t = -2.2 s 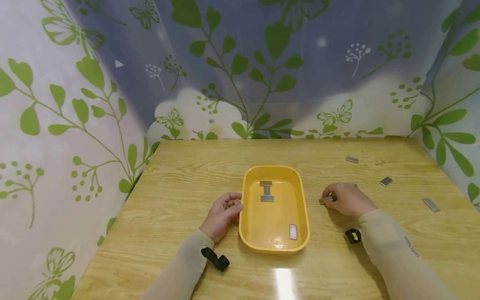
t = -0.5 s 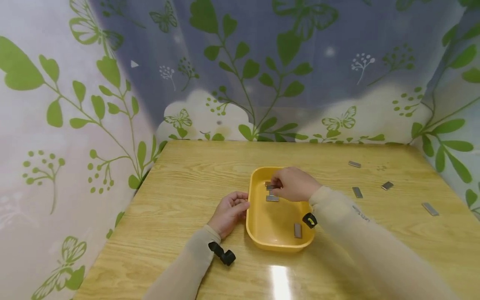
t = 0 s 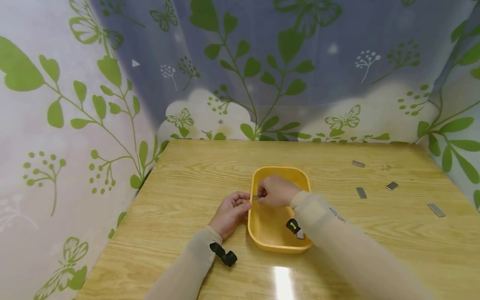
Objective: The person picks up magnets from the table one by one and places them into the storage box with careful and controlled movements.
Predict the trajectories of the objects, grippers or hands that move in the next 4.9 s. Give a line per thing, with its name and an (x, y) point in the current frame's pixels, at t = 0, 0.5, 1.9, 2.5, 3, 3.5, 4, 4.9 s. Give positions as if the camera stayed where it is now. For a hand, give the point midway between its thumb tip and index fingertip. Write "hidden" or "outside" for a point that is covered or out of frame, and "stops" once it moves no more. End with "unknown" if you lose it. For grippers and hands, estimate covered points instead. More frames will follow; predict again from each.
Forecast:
small gray rectangular magnet: (257, 197) (258, 205) (260, 211) (260, 210) (260, 209) (260, 210) hidden hidden
right hand: (259, 198) (259, 205) (259, 208) (259, 208) (259, 205) (260, 208) (259, 207) (262, 203)

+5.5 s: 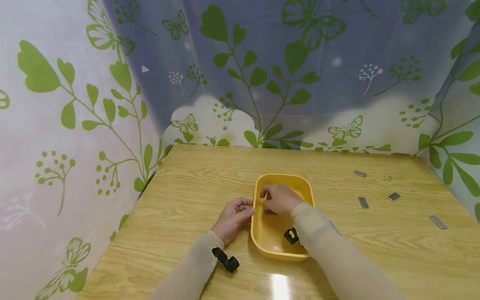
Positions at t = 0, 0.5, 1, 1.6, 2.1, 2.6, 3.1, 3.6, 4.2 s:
right hand: (262, 198) (297, 174) (367, 187) (370, 196) (366, 199) (362, 199) (359, 199) (355, 198) (355, 202)

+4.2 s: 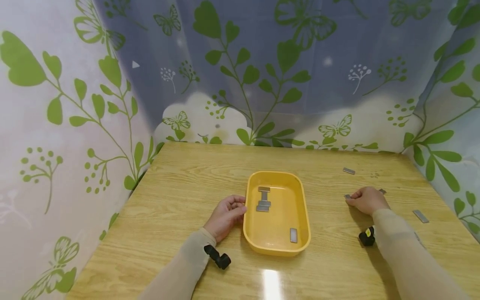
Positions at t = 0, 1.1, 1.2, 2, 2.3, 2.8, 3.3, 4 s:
small gray rectangular magnet: (349, 197) (330, 207) (330, 208) (330, 205) (332, 204) (336, 201) (336, 202) (331, 199)
right hand: (344, 198) (327, 207) (327, 207) (327, 207) (328, 204) (328, 202) stops

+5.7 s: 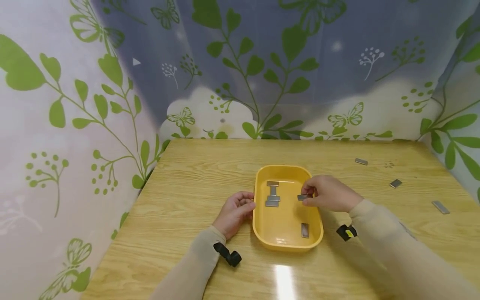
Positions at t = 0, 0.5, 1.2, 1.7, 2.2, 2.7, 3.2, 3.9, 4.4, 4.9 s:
small gray rectangular magnet: (302, 197) (294, 203) (287, 206) (282, 208) (279, 211) (279, 210) stops
right hand: (300, 197) (293, 202) (286, 203) (284, 203) (285, 208) (280, 206) (281, 203) (293, 187) (383, 178) (431, 192)

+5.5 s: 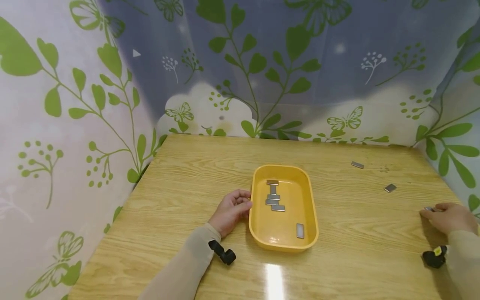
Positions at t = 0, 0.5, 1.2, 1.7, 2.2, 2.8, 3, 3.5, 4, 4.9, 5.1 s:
small gray rectangular magnet: (430, 209) (416, 209) (396, 208) (347, 208) (335, 207) stops

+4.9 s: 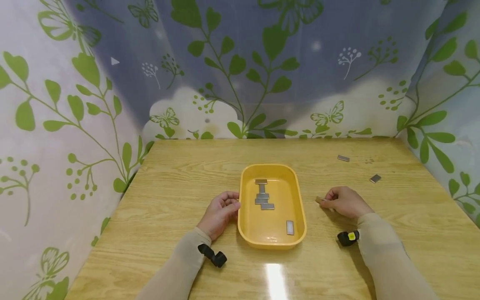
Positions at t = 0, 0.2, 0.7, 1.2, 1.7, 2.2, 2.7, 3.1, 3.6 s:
small gray rectangular magnet: (320, 201) (321, 200) (323, 200) (325, 199) (325, 200) (317, 196) (313, 190) (302, 190) (288, 193)
right hand: (319, 201) (319, 200) (317, 199) (317, 199) (316, 200) (312, 195) (305, 189) (294, 189) (282, 193)

